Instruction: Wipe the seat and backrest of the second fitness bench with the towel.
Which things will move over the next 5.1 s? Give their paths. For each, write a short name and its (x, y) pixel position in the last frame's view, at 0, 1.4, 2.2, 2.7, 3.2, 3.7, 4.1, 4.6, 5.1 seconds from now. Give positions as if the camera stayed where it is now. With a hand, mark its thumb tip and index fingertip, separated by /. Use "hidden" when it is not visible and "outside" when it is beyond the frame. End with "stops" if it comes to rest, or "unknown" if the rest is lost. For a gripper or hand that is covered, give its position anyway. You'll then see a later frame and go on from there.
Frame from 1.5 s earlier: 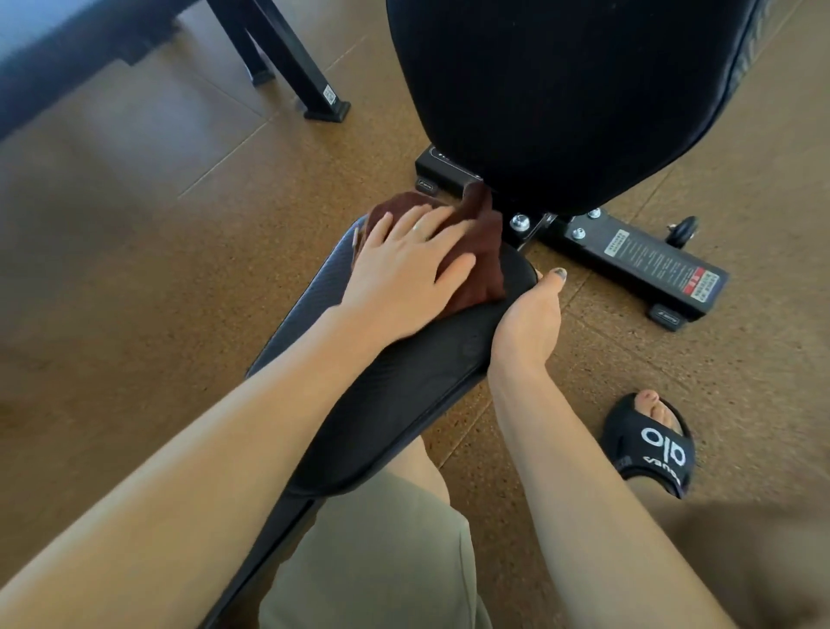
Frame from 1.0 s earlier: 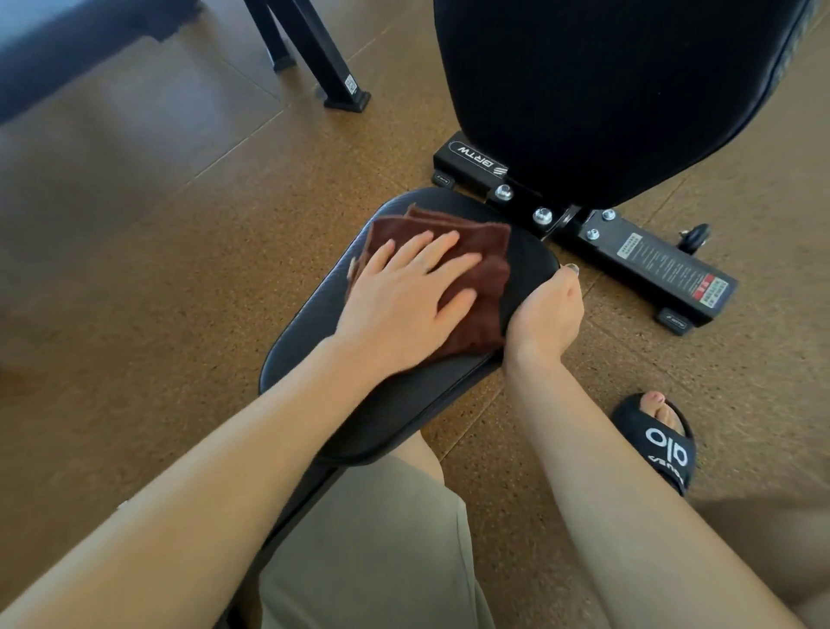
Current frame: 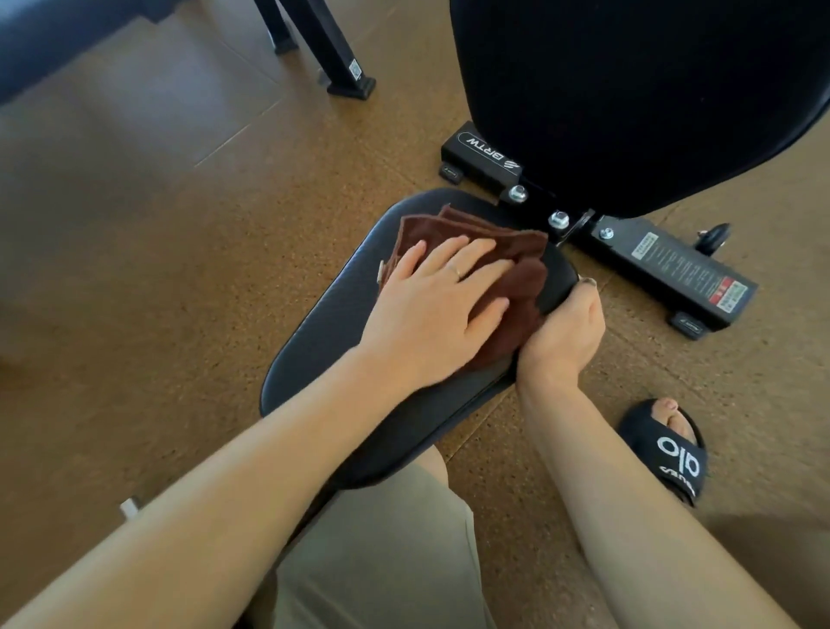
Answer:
brown towel: (464, 283) (490, 316) (484, 324) (528, 266) (506, 338) (418, 393) (398, 294) (339, 383) (355, 413)
left hand: (495, 297)/(499, 263) (518, 289)/(511, 249) (345, 290)/(338, 293) (345, 290)/(336, 292) (341, 290)/(335, 290) (337, 288)/(337, 280) (237, 364)/(291, 368) (228, 397)/(277, 443) (232, 394)/(273, 428)
right hand: (585, 291)/(552, 297) (630, 301)/(637, 274) (431, 351)/(439, 307) (519, 269)/(536, 238) (473, 342)/(506, 308) (359, 441)/(378, 386) (323, 299)/(334, 260) (294, 425)/(280, 380) (318, 482)/(295, 437)

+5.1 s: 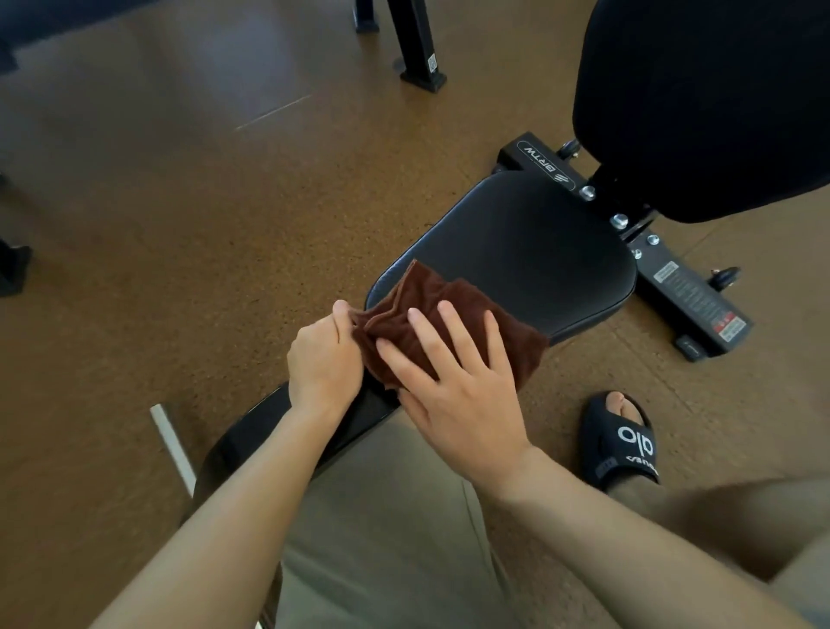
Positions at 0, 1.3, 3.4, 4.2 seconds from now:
brown towel: (447, 331) (725, 230) outside outside
left hand: (336, 299)/(363, 337) (733, 196)/(700, 193) outside outside
right hand: (407, 381)/(391, 342) outside/(726, 147) outside outside

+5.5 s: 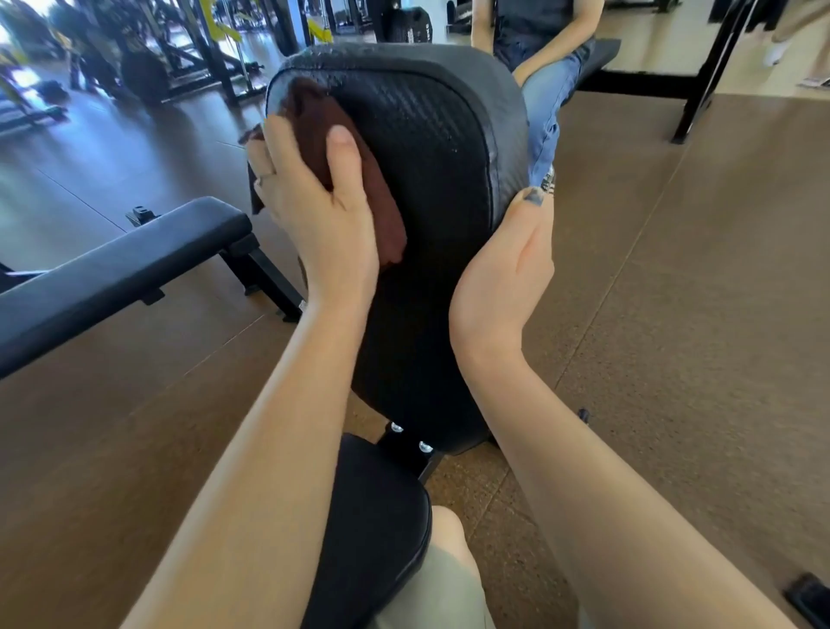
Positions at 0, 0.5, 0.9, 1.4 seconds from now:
brown towel: (335, 171) (340, 156) (406, 126) (407, 127)
left hand: (319, 125)/(294, 109) (352, 117)/(322, 81) (459, 112)/(455, 66) (468, 117)/(470, 78)
right hand: (534, 205)/(493, 210) (531, 203)/(498, 211) (531, 204)/(494, 226) (531, 205)/(498, 231)

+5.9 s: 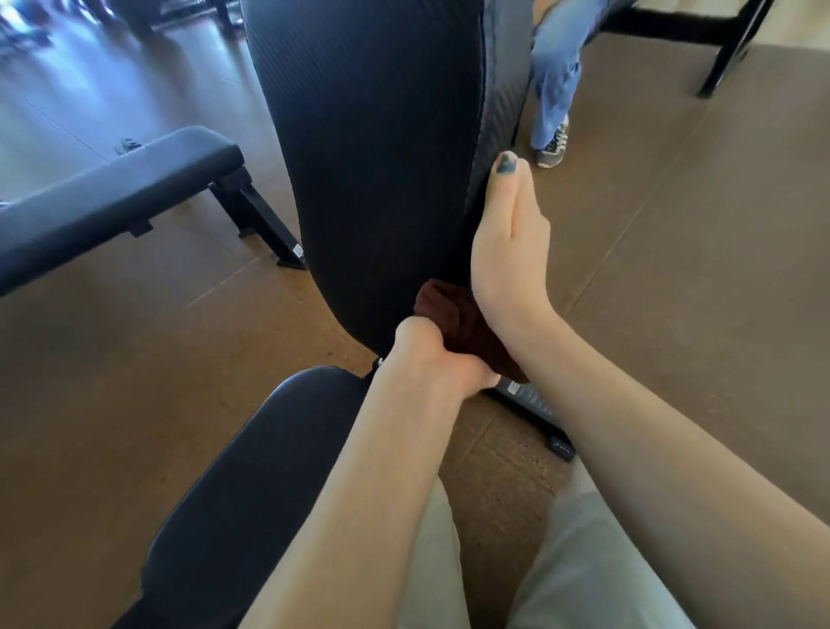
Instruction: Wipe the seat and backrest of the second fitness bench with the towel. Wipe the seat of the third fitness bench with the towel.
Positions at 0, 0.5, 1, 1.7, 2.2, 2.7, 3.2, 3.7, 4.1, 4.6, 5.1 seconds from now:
brown towel: (467, 327) (460, 363) (454, 390) (336, 213) (355, 168) (378, 298) (460, 186) hidden hidden outside outside
right hand: (510, 165)/(486, 204) (494, 176)/(472, 184) (507, 168)/(484, 163) (511, 194)/(481, 195) (511, 196)/(475, 208) (504, 172)/(465, 192) (511, 27)/(504, 94) unknown

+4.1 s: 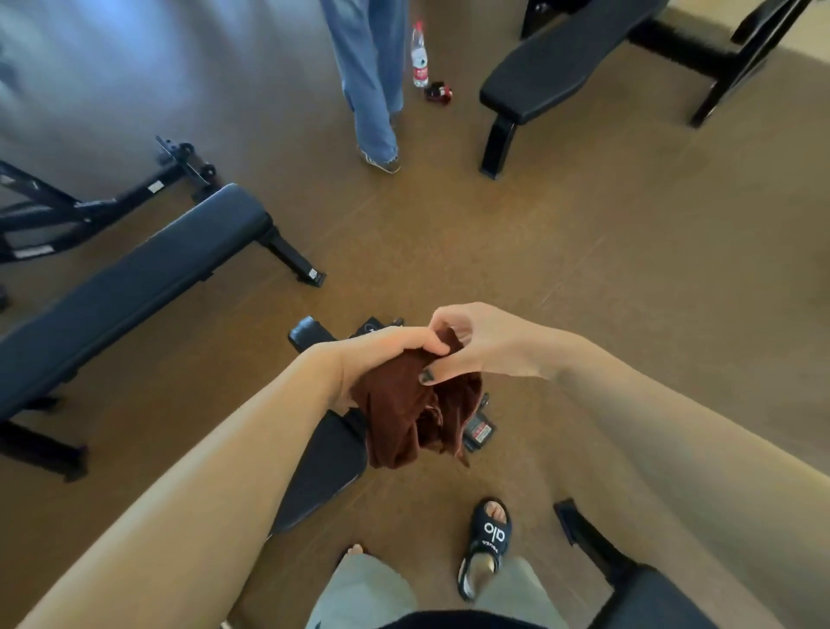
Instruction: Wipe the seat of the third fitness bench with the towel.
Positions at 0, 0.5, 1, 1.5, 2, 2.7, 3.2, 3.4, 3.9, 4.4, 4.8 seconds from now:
brown towel: (415, 402) (426, 246) (443, 157) (412, 110) (307, 85) (203, 105) (216, 188) (227, 199) (224, 201) (236, 202) (246, 212)
left hand: (444, 346)/(444, 374) (417, 255)/(422, 248) (424, 142)/(424, 153) (401, 94)/(393, 106) (298, 80)/(297, 85) (188, 98)/(187, 104) (210, 204)/(192, 195) (212, 215)/(201, 218) (217, 229)/(215, 229) (218, 233)/(215, 231) (221, 236)/(216, 233)
right hand: (422, 378)/(427, 354) (416, 229)/(435, 223) (458, 147)/(450, 136) (409, 98)/(407, 112) (314, 75)/(314, 91) (205, 99)/(198, 111) (232, 198)/(219, 194) (216, 211)/(210, 206) (210, 209)/(201, 206) (228, 210)/(220, 209) (245, 221)/(237, 221)

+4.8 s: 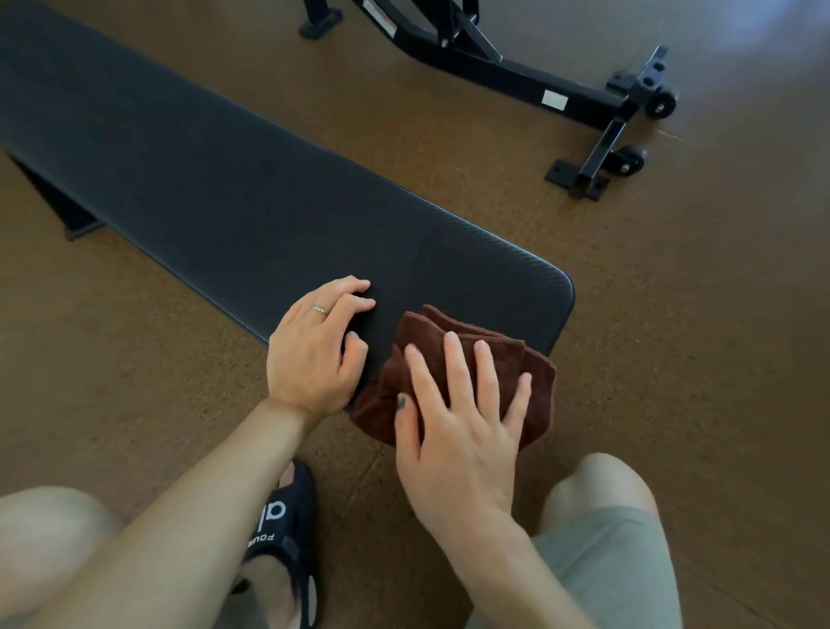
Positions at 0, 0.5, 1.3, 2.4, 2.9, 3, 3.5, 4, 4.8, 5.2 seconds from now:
brown towel: (456, 380) (464, 373) (397, 394) (369, 311) (428, 243) (484, 273) (415, 305) (333, 311) (300, 302) (368, 358)
left hand: (348, 328)/(366, 305) (343, 331)/(361, 308) (306, 268)/(305, 273) (293, 258)/(304, 273) (281, 252)/(298, 252) (280, 254)/(297, 258) (284, 255)/(296, 266) (237, 227)/(251, 230) (232, 222)/(245, 236) (235, 225)/(247, 239)
right hand: (406, 399)/(416, 355) (426, 375)/(443, 332) (352, 365)/(380, 333) (325, 289)/(347, 261) (399, 212)/(410, 201) (462, 240)/(473, 226) (382, 272)/(405, 250) (285, 289)/(312, 263) (258, 287)/(280, 262) (327, 331)/(361, 303)

